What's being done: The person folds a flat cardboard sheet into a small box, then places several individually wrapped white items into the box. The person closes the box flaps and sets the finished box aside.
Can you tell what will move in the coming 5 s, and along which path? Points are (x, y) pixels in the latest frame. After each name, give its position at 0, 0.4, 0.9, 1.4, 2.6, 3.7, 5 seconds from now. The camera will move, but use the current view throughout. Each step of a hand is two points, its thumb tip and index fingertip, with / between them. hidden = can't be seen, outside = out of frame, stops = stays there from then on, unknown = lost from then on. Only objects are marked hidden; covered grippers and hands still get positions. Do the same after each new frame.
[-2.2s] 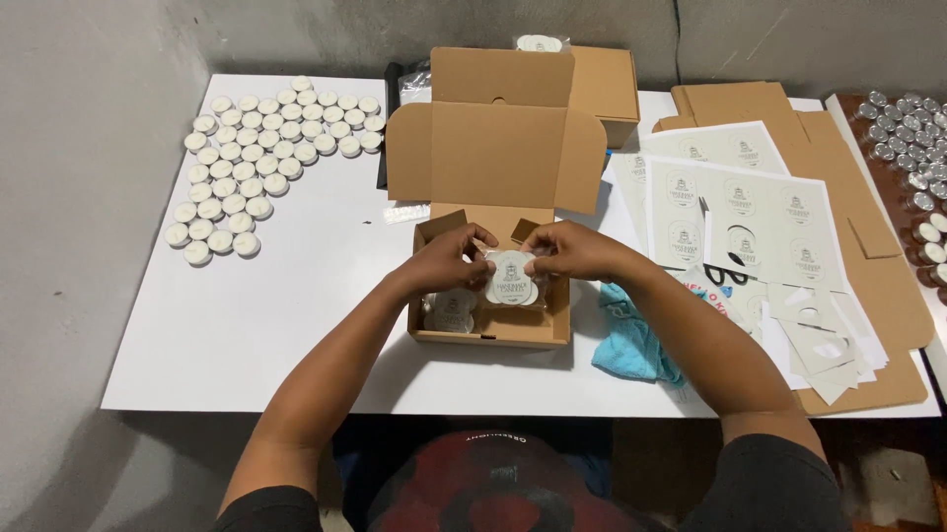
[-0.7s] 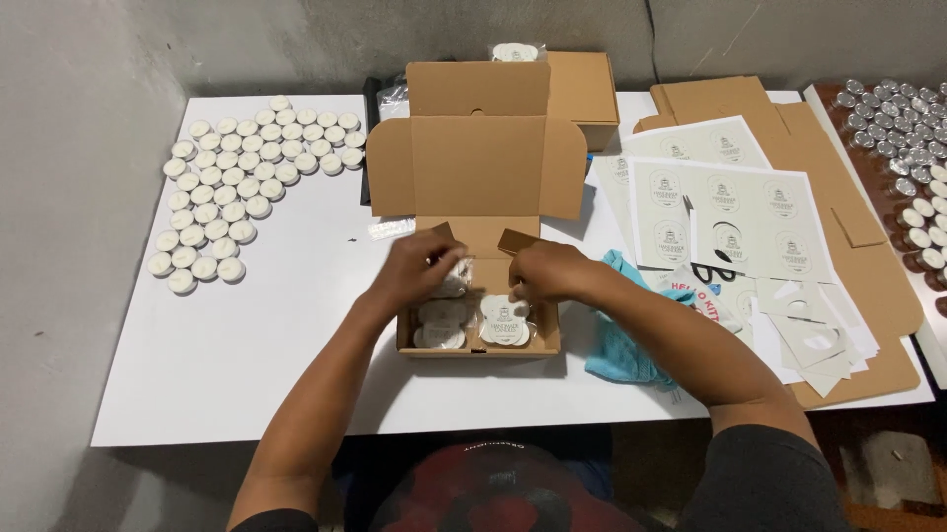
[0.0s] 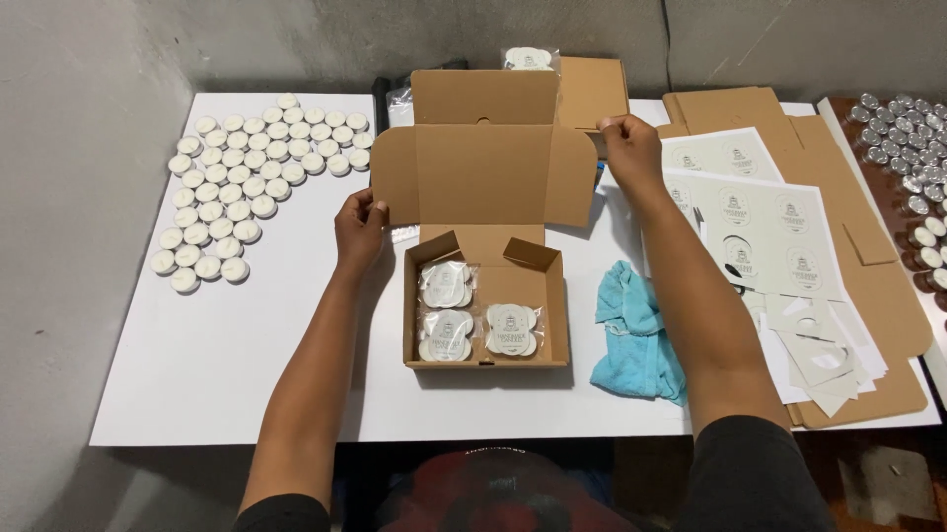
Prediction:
brown cardboard mailer box: (484, 254) (461, 259) (451, 260) stops
wrapped white tealight pack: (528, 59) (528, 59) (528, 59) (535, 65) (464, 234) (480, 276) (486, 283)
left hand: (381, 203)/(378, 189) (350, 222)/(350, 201) (340, 227)/(335, 206) (335, 227)/(326, 208) (445, 240)/(442, 238) (463, 282)/(459, 263) (453, 286)/(456, 275)
right hand: (603, 124)/(599, 125) (574, 92)/(575, 96) (559, 105)/(560, 95) (574, 70)/(567, 67) (496, 242)/(507, 240) (495, 269)/(493, 248) (505, 242)/(499, 234)

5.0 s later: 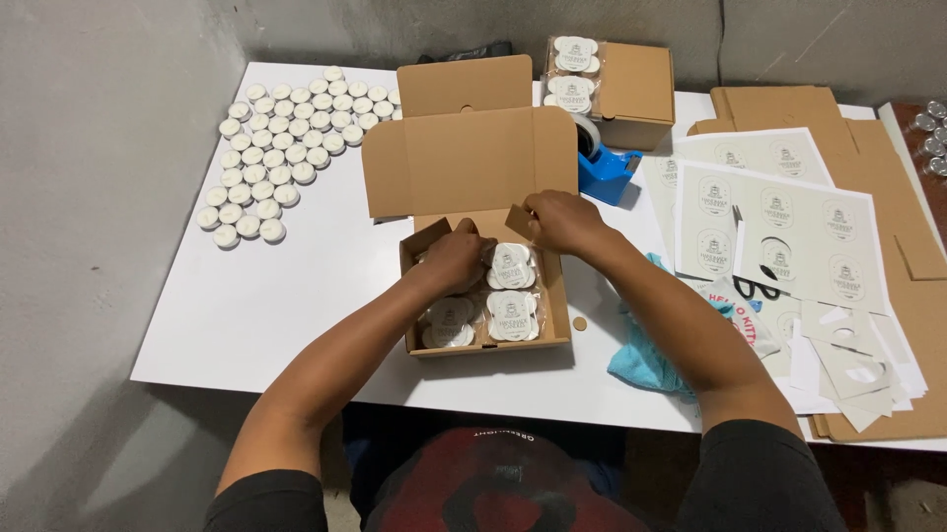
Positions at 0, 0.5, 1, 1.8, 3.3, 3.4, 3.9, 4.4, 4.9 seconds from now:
wrapped white tealight pack: (570, 95) (570, 95) (570, 95) (582, 97) (483, 222) (480, 226) (479, 240) (485, 250) (460, 299)
left hand: (478, 266)/(482, 256) (477, 250)/(488, 229) (362, 261)/(369, 252) (376, 266)/(382, 259) (462, 225)/(451, 191) (460, 233)/(450, 197) (457, 257)/(451, 211) (456, 272)/(455, 220) (437, 269)/(439, 270)
right hand: (533, 225)/(528, 218) (511, 240)/(516, 231) (587, 72)/(618, 78) (575, 102)/(615, 93) (509, 240)/(492, 202) (509, 245)/(490, 208) (508, 248)/(485, 213) (508, 255)/(487, 218) (476, 281)/(473, 278)

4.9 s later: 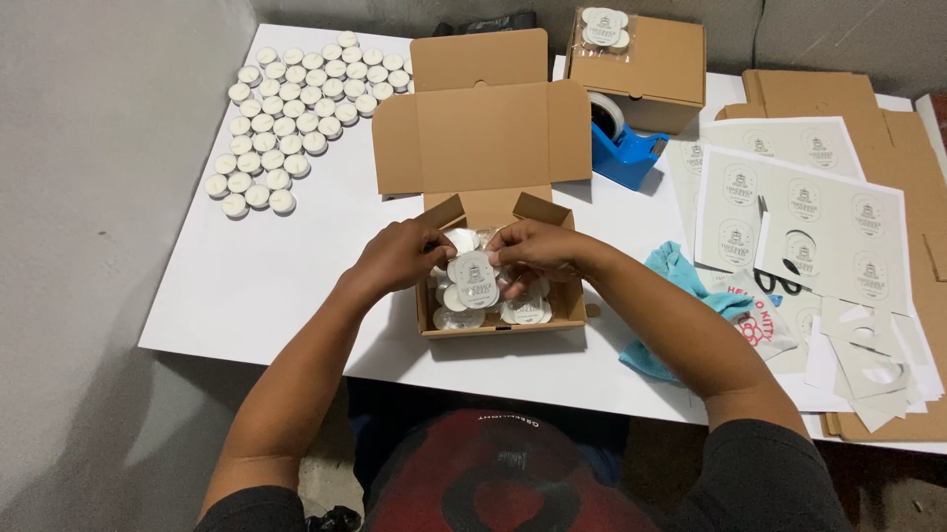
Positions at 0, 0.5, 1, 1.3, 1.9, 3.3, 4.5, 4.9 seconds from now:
wrapped white tealight pack: (471, 281) (464, 298) stops
wrapped white tealight pack: (605, 28) (605, 28) (605, 28) (605, 28) (605, 28) (623, 42) (527, 214) (528, 252)
left hand: (448, 248)/(449, 250) (432, 269)/(435, 265) (431, 272)/(435, 269) (443, 260)/(444, 261) (387, 194)/(408, 199) (384, 199)/(403, 203) (507, 204)/(507, 202) (518, 239)/(519, 234)
right hand: (487, 263)/(484, 259) (484, 284)/(485, 273) (485, 272)/(482, 276) (491, 270)/(487, 264) (637, 89)/(633, 84) (651, 53)/(646, 45) (558, 203)/(563, 188) (548, 226)/(543, 226)

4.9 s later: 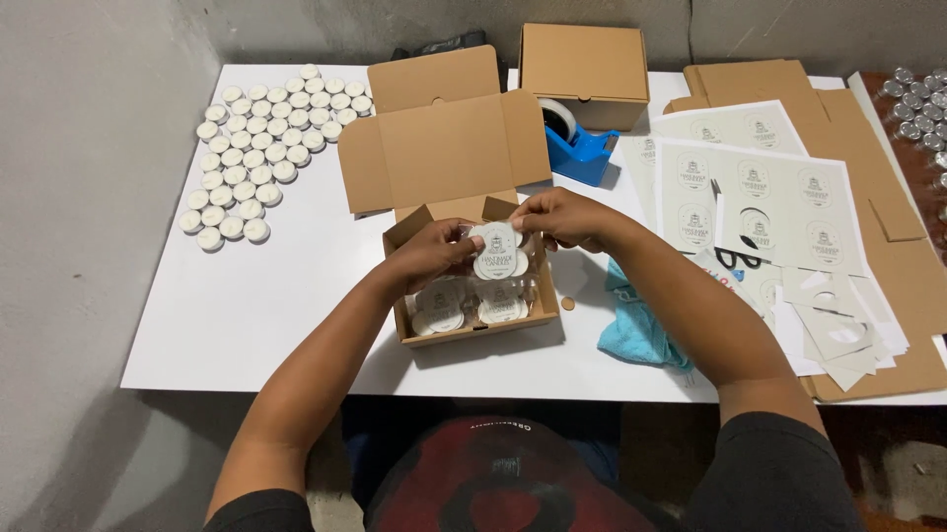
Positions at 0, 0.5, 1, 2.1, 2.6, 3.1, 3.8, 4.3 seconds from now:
wrapped white tealight pack: (497, 251) (502, 283) (499, 291) (493, 264) stops
left hand: (487, 240)/(489, 237) (485, 265)/(484, 263) (482, 272)/(484, 273) (352, 219)/(409, 231) (372, 207)/(415, 234) (404, 219)/(358, 211) (410, 211)/(378, 195) (408, 210)/(378, 199)
right hand: (515, 226)/(511, 227) (518, 260)/(521, 263) (513, 266)/(517, 267) (531, 198)/(514, 210) (520, 194)/(507, 226) (523, 196)/(556, 181) (525, 201)/(537, 179) (517, 208)/(534, 191)

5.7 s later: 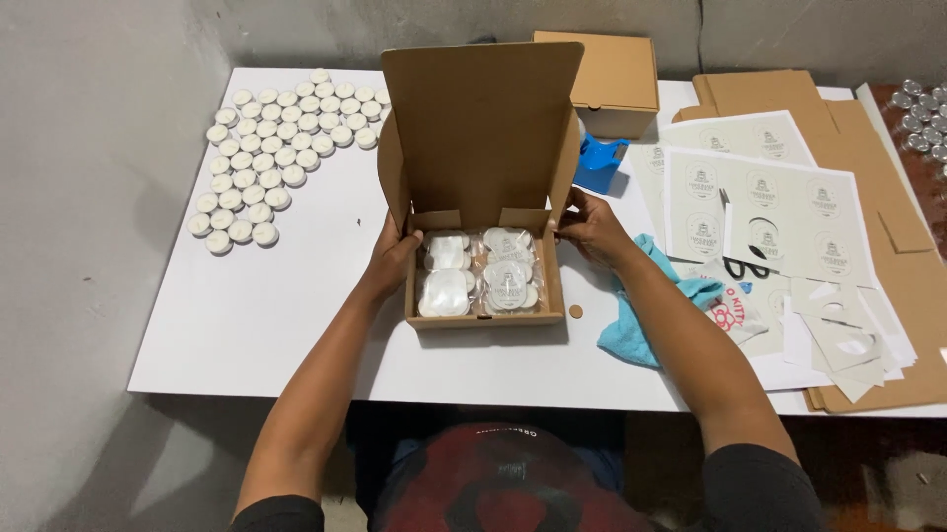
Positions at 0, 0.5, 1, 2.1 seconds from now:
brown cardboard mailer box: (481, 210) (495, 194) (494, 199) (495, 248)
left hand: (419, 235)/(407, 191) (422, 224)/(436, 205) (413, 215)/(421, 190) (394, 282)/(424, 215)
right hand: (542, 225)/(556, 210) (560, 204)/(567, 191) (566, 217)/(571, 174) (583, 290)/(569, 215)

